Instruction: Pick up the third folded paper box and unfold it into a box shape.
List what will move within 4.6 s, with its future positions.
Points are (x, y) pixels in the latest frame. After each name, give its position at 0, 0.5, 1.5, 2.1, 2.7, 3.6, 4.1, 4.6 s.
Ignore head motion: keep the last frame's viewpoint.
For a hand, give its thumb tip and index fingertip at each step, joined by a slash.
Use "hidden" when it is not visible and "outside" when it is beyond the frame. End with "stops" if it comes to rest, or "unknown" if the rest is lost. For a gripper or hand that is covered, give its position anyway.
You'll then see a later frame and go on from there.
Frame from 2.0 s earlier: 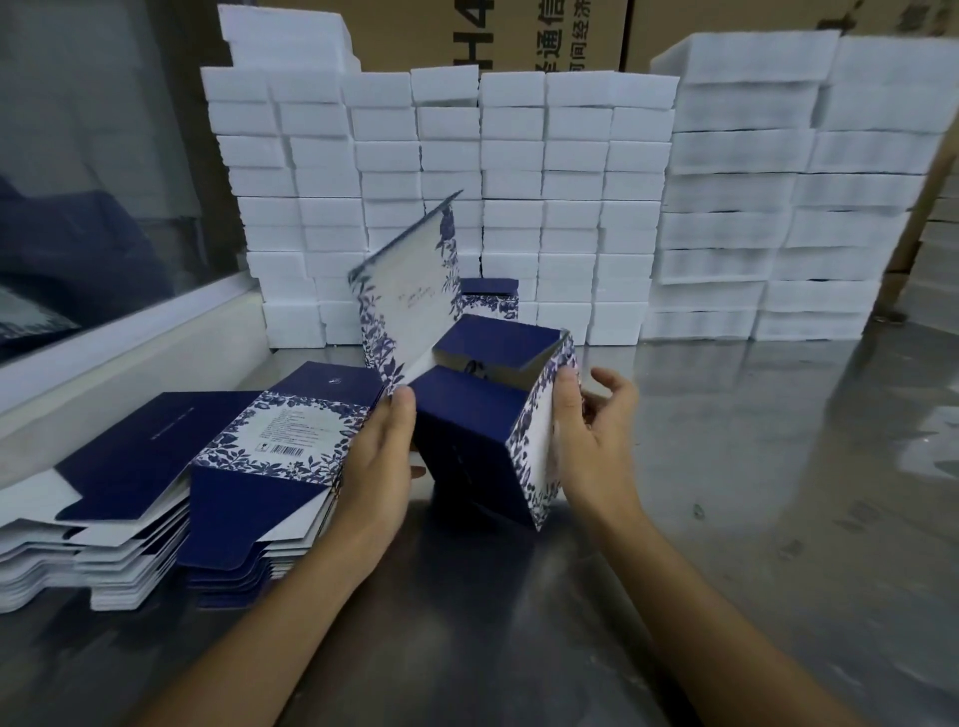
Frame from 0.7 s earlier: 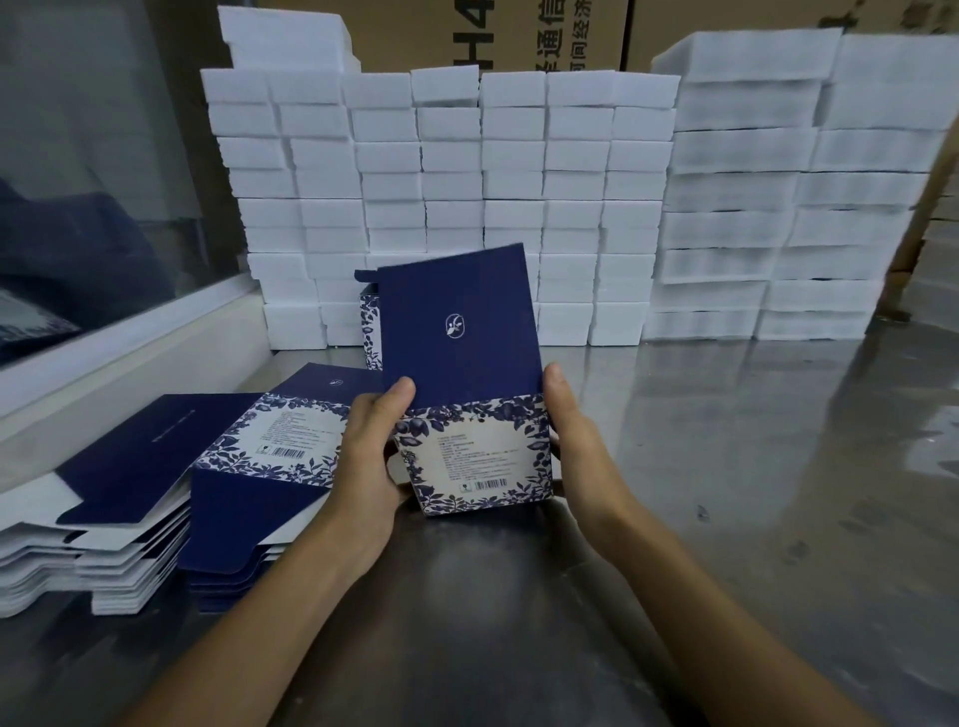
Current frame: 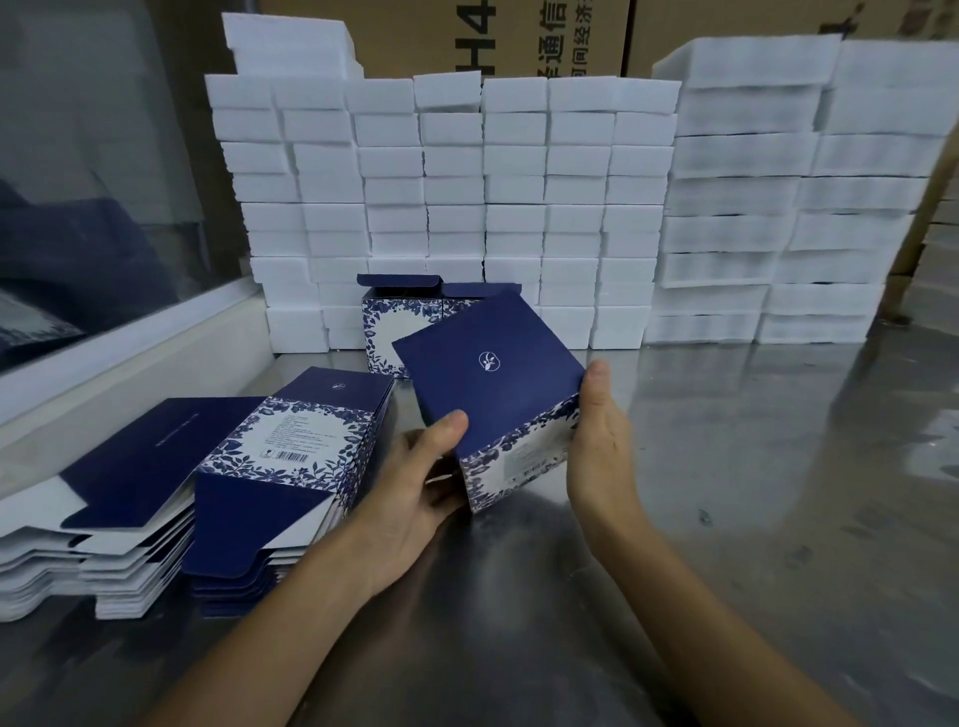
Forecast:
navy floral paper box: (491, 402) (464, 381) (473, 385) (493, 397) (480, 407) (462, 446) (491, 439) (490, 437)
left hand: (474, 425)/(485, 413) (481, 440)/(421, 420) (464, 444)/(441, 422) (461, 447)/(461, 422) (408, 403)/(387, 388) (422, 392)/(423, 363) (458, 416)/(448, 362) (441, 410)/(454, 391)
right hand: (598, 361)/(538, 377) (480, 409)/(476, 488) (514, 394)/(511, 482) (611, 375)/(584, 465) (493, 445)/(540, 371) (482, 434)/(524, 361) (490, 417)/(505, 389) (478, 410)/(465, 398)

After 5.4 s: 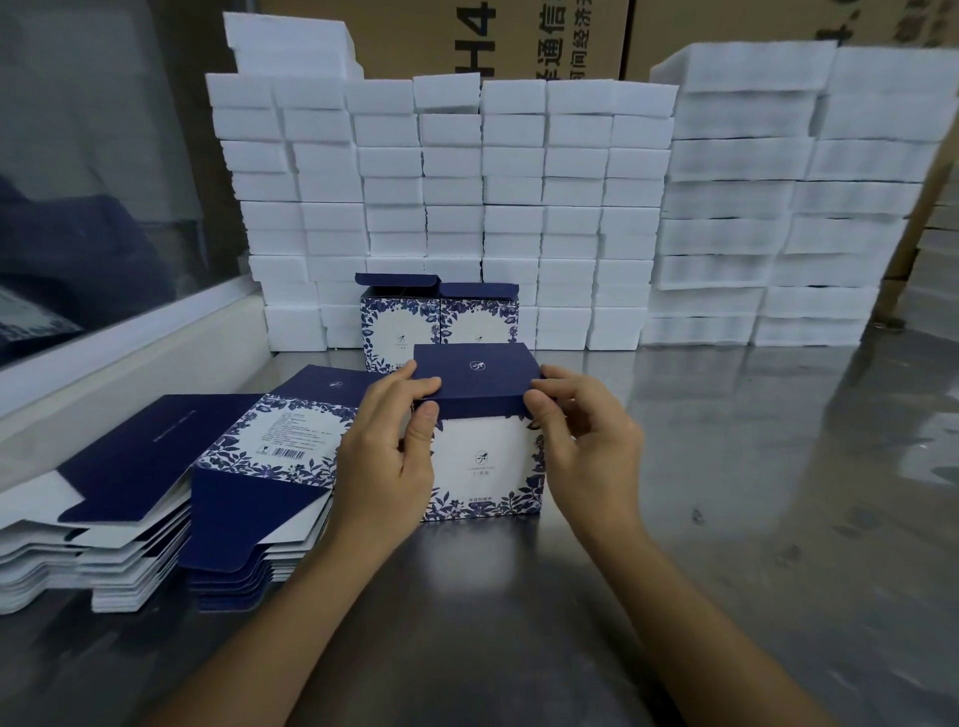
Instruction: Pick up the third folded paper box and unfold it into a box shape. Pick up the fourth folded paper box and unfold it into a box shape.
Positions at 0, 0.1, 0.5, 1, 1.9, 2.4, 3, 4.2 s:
navy floral paper box: hidden hidden (506, 400) (542, 351) (513, 324) (540, 325) stops
left hand: (424, 402)/(436, 383) (429, 406)/(439, 379) (470, 458)/(485, 412) (411, 448)/(387, 419) (417, 463)/(399, 447) (416, 466)/(401, 450) (350, 447)/(308, 427) (316, 451)/(325, 415)
right hand: (537, 395)/(532, 389) (538, 396)/(533, 394) (516, 412)/(515, 369) (557, 375)/(566, 326) (521, 361)/(527, 294) (494, 404)/(509, 382) (494, 463)/(497, 463) (518, 444)/(510, 459)

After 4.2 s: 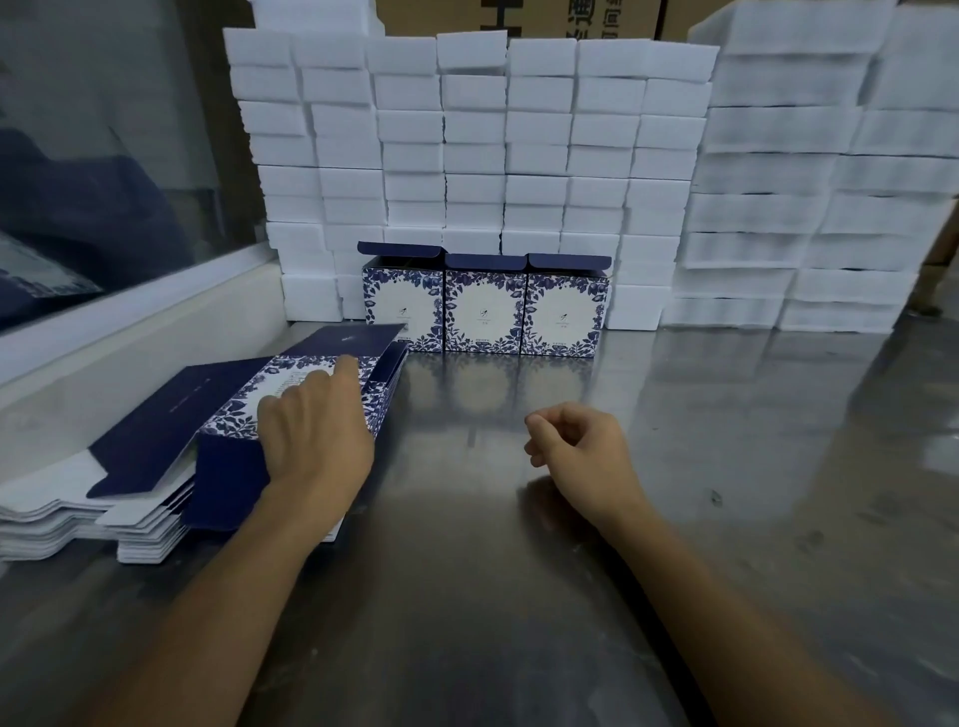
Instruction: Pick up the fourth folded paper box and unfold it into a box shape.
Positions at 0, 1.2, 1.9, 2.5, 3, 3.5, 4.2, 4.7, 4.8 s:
navy floral paper box: (247, 412) (528, 361) (539, 389) (542, 383) (483, 354) (501, 362) (503, 369) (472, 347) (471, 346)
left hand: (333, 417)/(342, 382) (509, 448)/(477, 454) (426, 380)/(385, 348) (423, 376)/(445, 363) (501, 408)/(488, 369) (485, 398)/(459, 358) (412, 353)/(417, 391) (386, 345)/(374, 404) (389, 348)/(379, 405)
right hand: (535, 418)/(527, 433) (624, 382)/(615, 379) (642, 396)/(619, 402) (653, 344)/(587, 324) (541, 372)/(502, 348) (498, 411)/(538, 336) (607, 349)/(624, 355) (564, 408)/(536, 356) (528, 404)/(531, 352)

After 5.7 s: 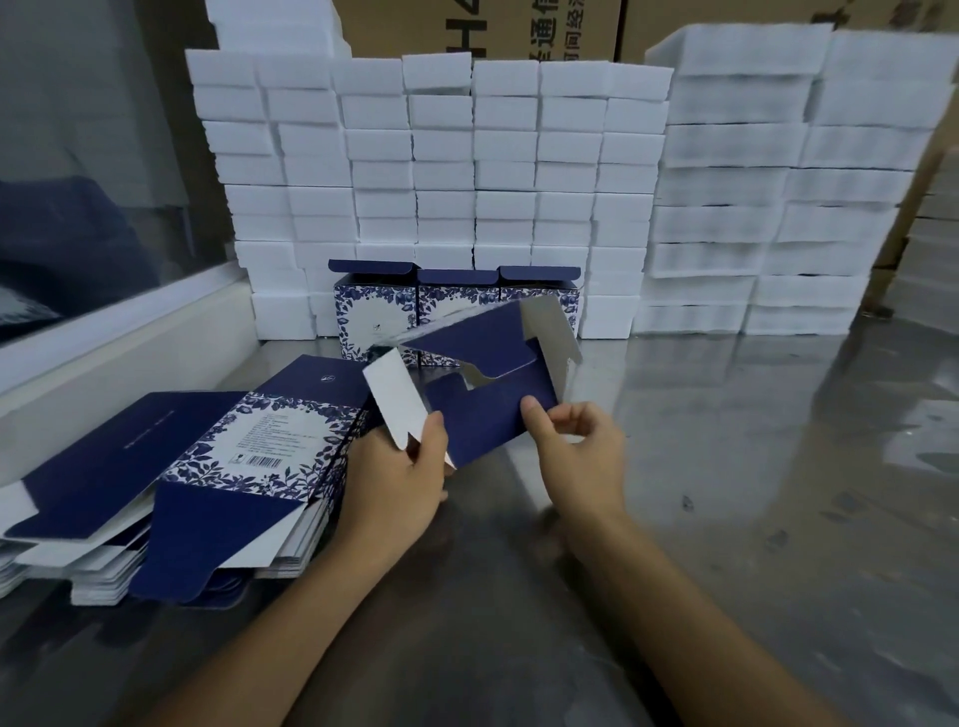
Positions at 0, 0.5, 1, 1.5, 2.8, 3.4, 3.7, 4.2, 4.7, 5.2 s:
navy floral paper box: (472, 382) (456, 371) (466, 378) (472, 383) (472, 413) (457, 409) (449, 403) (481, 416) stops
left hand: (433, 412)/(440, 457) (441, 428)/(456, 438) (443, 431)/(462, 442) (441, 430)/(436, 444) (458, 397)/(438, 390) (442, 388)/(422, 380) (430, 386)/(414, 381) (433, 397)/(449, 376) (422, 400)/(403, 434) (446, 427)/(405, 476)
right hand: (528, 396)/(542, 424) (483, 433)/(497, 478) (524, 402)/(529, 459) (561, 405)/(558, 455) (538, 390)/(531, 400) (513, 431)/(515, 443) (516, 463)/(516, 465) (532, 377)/(527, 396) (530, 372)/(525, 402) (536, 369)/(528, 393)

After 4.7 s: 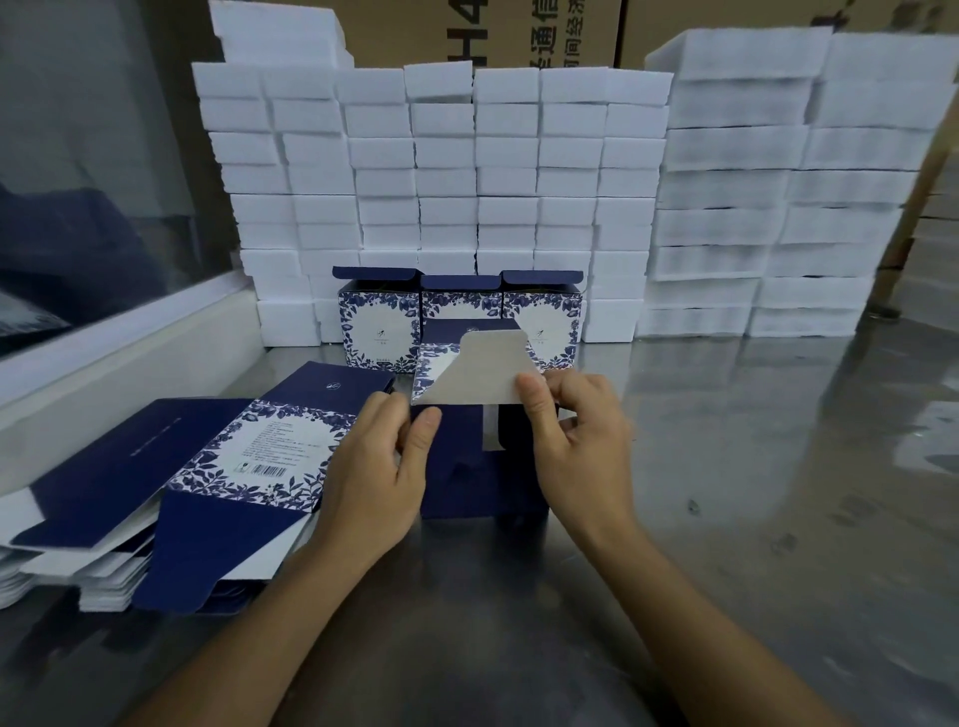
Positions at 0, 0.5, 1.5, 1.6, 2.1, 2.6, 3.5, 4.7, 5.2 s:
navy floral paper box: (477, 424) (479, 423) (493, 412) (487, 412) (478, 411) (480, 412) (475, 416) (461, 374) (478, 378)
left hand: (425, 406)/(406, 439) (450, 432)/(409, 481) (449, 445)/(432, 455) (438, 418)/(433, 396) (441, 406)/(442, 384) (444, 398)/(447, 395) (451, 431)/(414, 362) (385, 404)/(392, 378) (448, 423)/(397, 372)
right hand: (533, 376)/(528, 407) (539, 373)/(531, 397) (567, 364)/(532, 387) (544, 376)/(529, 391) (485, 416)/(483, 395) (473, 408)/(468, 399) (527, 400)/(520, 381) (528, 411)/(532, 409) (529, 403)/(542, 371)

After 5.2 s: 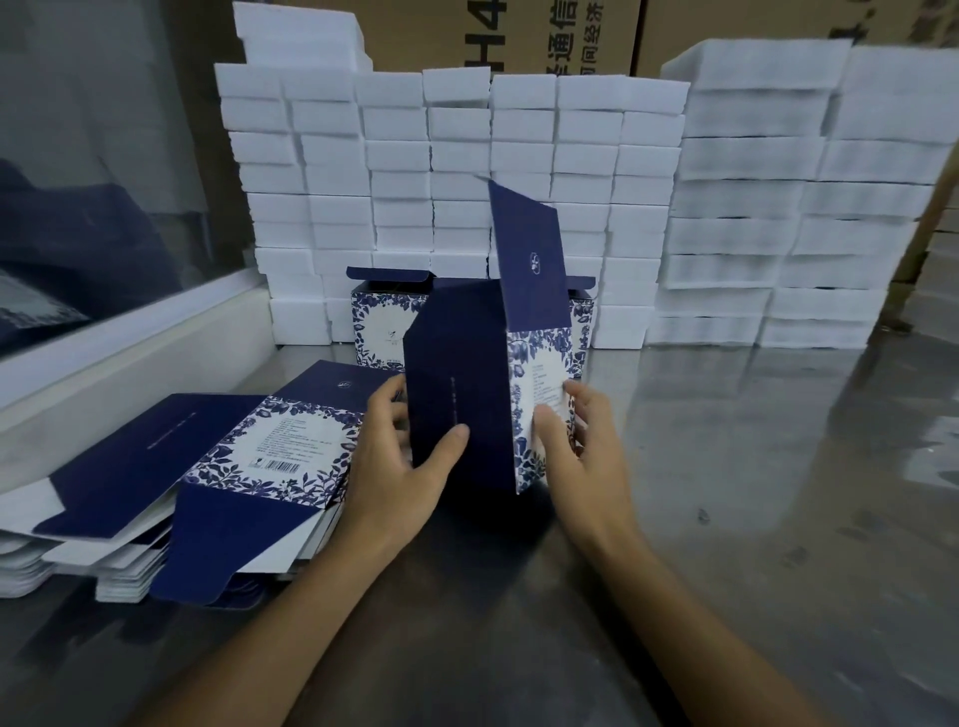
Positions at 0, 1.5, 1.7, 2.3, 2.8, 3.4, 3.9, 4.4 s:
navy floral paper box: (491, 382) (499, 392) (510, 400) (520, 405) (511, 429) (490, 430) (492, 414) (490, 417)
left hand: (461, 425)/(411, 373) (502, 474)/(440, 402) (508, 484)/(448, 396) (525, 498)/(461, 393) (442, 398)/(444, 367) (416, 405)/(431, 411) (435, 412)/(424, 407) (396, 402)/(406, 424)
right hand: (543, 408)/(555, 377) (529, 422)/(552, 473) (558, 409)/(575, 465) (602, 416)/(604, 455) (581, 376)/(540, 388) (561, 372)/(520, 377) (554, 365)/(538, 390) (565, 384)/(540, 378)

